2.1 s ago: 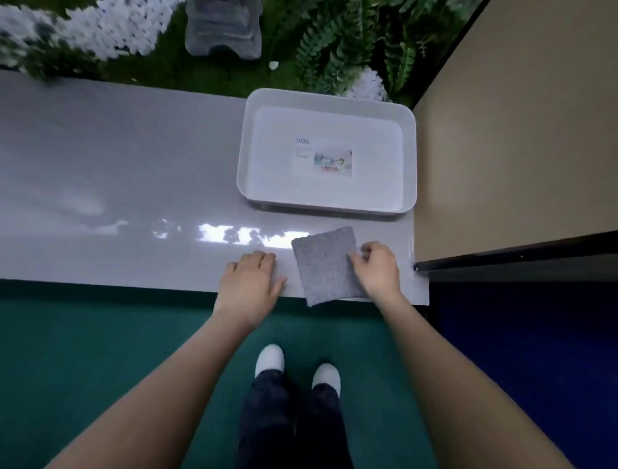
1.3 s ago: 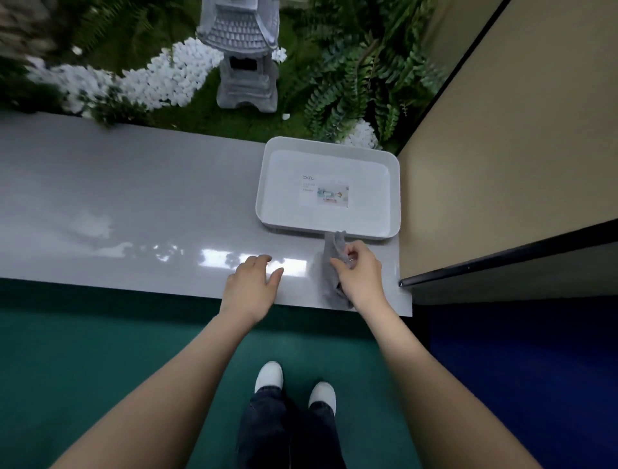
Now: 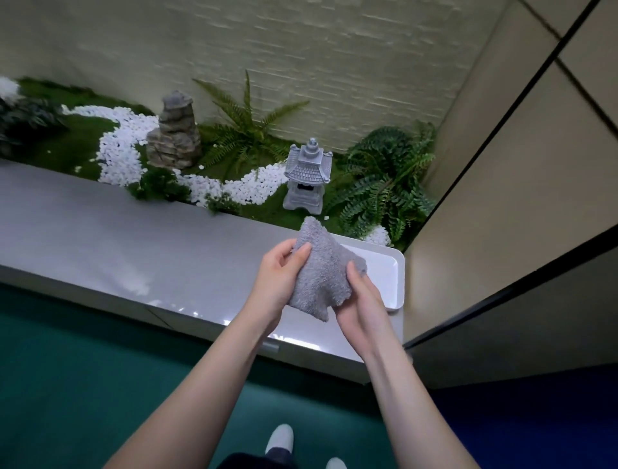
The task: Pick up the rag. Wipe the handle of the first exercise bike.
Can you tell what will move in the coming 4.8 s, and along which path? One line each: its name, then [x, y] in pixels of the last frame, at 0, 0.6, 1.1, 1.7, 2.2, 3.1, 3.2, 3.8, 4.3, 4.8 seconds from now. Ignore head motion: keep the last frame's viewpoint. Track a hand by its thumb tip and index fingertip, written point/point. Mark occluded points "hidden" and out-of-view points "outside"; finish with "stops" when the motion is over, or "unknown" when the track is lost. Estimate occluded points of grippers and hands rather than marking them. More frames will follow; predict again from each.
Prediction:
gray cleaning rag: [323, 269] [379, 330] [380, 367] outside outside hidden hidden hidden hidden hidden
left hand: [310, 246]/[318, 247] [370, 334]/[362, 317] [391, 401]/[367, 364] outside unknown
right hand: [348, 260]/[332, 254] [383, 320]/[395, 338] [372, 362]/[387, 377] outside outside unknown

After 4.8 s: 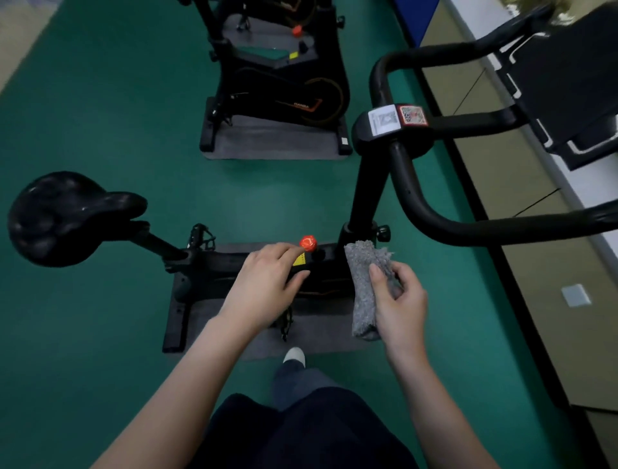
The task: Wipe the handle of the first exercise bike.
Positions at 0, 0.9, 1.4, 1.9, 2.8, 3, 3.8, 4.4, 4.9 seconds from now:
gray cleaning rag: [368, 287] [403, 150] [402, 153] [399, 159] [410, 173] [411, 186] [402, 177] [379, 185] [363, 183]
left hand: [307, 270]/[303, 247] [345, 127]/[359, 110] [381, 129]/[393, 117] [383, 130]/[400, 121] [387, 135]/[403, 120] [388, 137]/[403, 122] [385, 127]/[401, 122] [396, 141]/[403, 149] [397, 140]/[404, 149]
right hand: [371, 265]/[379, 257] [415, 136]/[438, 126] [402, 143]/[416, 142] [404, 151]/[416, 147] [425, 145]/[422, 147] [429, 162]/[434, 165] [406, 175]/[417, 179] [378, 179]/[383, 185] [377, 176]/[394, 181]

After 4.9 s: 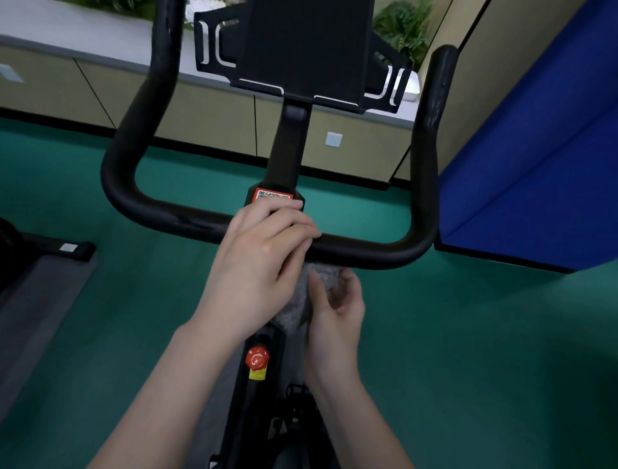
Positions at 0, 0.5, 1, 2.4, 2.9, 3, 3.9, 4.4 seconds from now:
gray cleaning rag: [311, 293] [324, 300] [374, 300] [398, 237] [398, 234] [400, 228] [448, 233] [444, 227]
left hand: [303, 238]/[313, 234] [320, 242]/[322, 227] [355, 256]/[353, 237] [355, 256]/[348, 237] [355, 256]/[349, 239] [356, 255]/[350, 238] [399, 257]/[387, 238] [405, 253]/[390, 239]
right hand: [310, 273]/[324, 257] [330, 277]/[333, 267] [391, 278]/[391, 268] [378, 221]/[374, 216] [391, 218]/[374, 212] [407, 207]/[387, 202] [457, 233]/[476, 224] [454, 222]/[465, 212]

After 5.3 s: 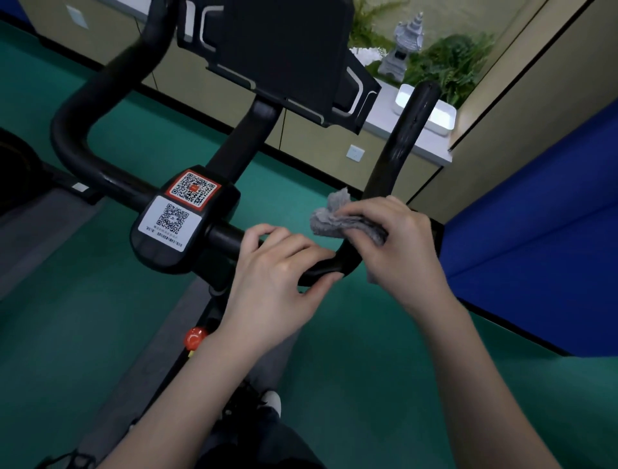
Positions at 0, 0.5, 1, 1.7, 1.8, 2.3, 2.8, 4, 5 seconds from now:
gray cleaning rag: [350, 224] [349, 214] [348, 212] [393, 220] [392, 225] [371, 250] [339, 289] [394, 224] [388, 171]
left hand: [340, 268]/[333, 256] [345, 273]/[333, 259] [346, 272]/[334, 260] [360, 257]/[352, 238] [359, 258]/[352, 237] [361, 257]/[351, 241] [358, 257]/[351, 239] [371, 233]/[355, 213] [372, 230]/[357, 214]
right hand: [350, 226]/[339, 211] [335, 211]/[328, 206] [333, 212]/[319, 210] [398, 223]/[414, 213] [395, 227]/[410, 219] [374, 249]/[382, 244] [342, 258]/[343, 244] [396, 220]/[406, 209] [387, 173]/[384, 159]

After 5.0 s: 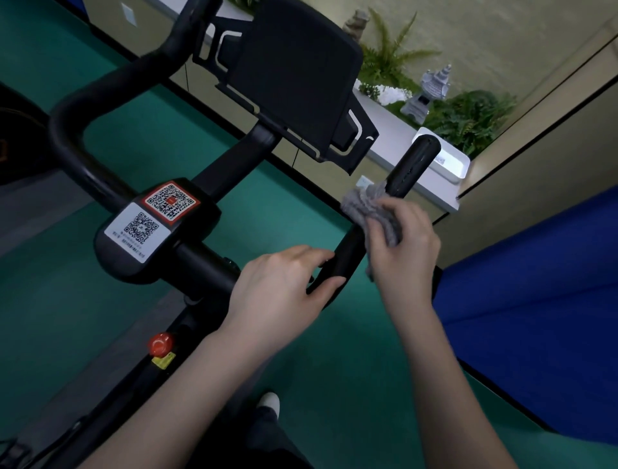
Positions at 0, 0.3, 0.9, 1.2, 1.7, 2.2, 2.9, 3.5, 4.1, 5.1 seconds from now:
gray cleaning rag: [373, 217] [342, 227] [347, 210] [366, 212] [385, 237] [382, 247] [353, 275] [377, 249] [396, 218] [388, 183]
left hand: [344, 275]/[334, 255] [343, 275]/[332, 255] [343, 273]/[334, 252] [350, 261]/[338, 239] [362, 250]/[359, 222] [362, 250]/[360, 221] [360, 250]/[361, 221] [365, 245]/[364, 216] [369, 228]/[366, 207] [369, 228]/[367, 210]
right hand: [371, 219]/[371, 204] [340, 224]/[332, 212] [349, 210]/[340, 200] [369, 218]/[369, 206] [386, 239]/[402, 229] [383, 247]/[389, 243] [355, 246]/[356, 240] [380, 238]/[386, 234] [390, 222]/[398, 212] [390, 194]/[387, 183]

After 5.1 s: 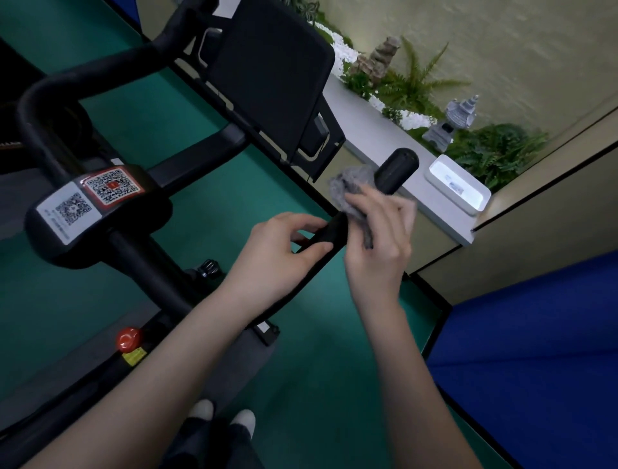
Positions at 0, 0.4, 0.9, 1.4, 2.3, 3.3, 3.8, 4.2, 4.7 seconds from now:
gray cleaning rag: [354, 196] [363, 190] [388, 162] [415, 135] [401, 207] [372, 217] [351, 251] [410, 216] [370, 146]
left hand: [329, 243]/[332, 223] [339, 233]/[337, 211] [349, 228]/[351, 196] [349, 228]/[352, 198] [351, 224]/[353, 198] [347, 237]/[351, 202] [344, 237]/[349, 199] [347, 235]/[344, 206] [337, 236]/[327, 209]
right hand: [356, 208]/[353, 195] [365, 203]/[362, 188] [392, 171]/[390, 158] [417, 141]/[415, 121] [409, 192]/[412, 186] [375, 204]/[371, 189] [353, 233]/[345, 216] [421, 206]/[426, 193] [378, 140]/[368, 141]

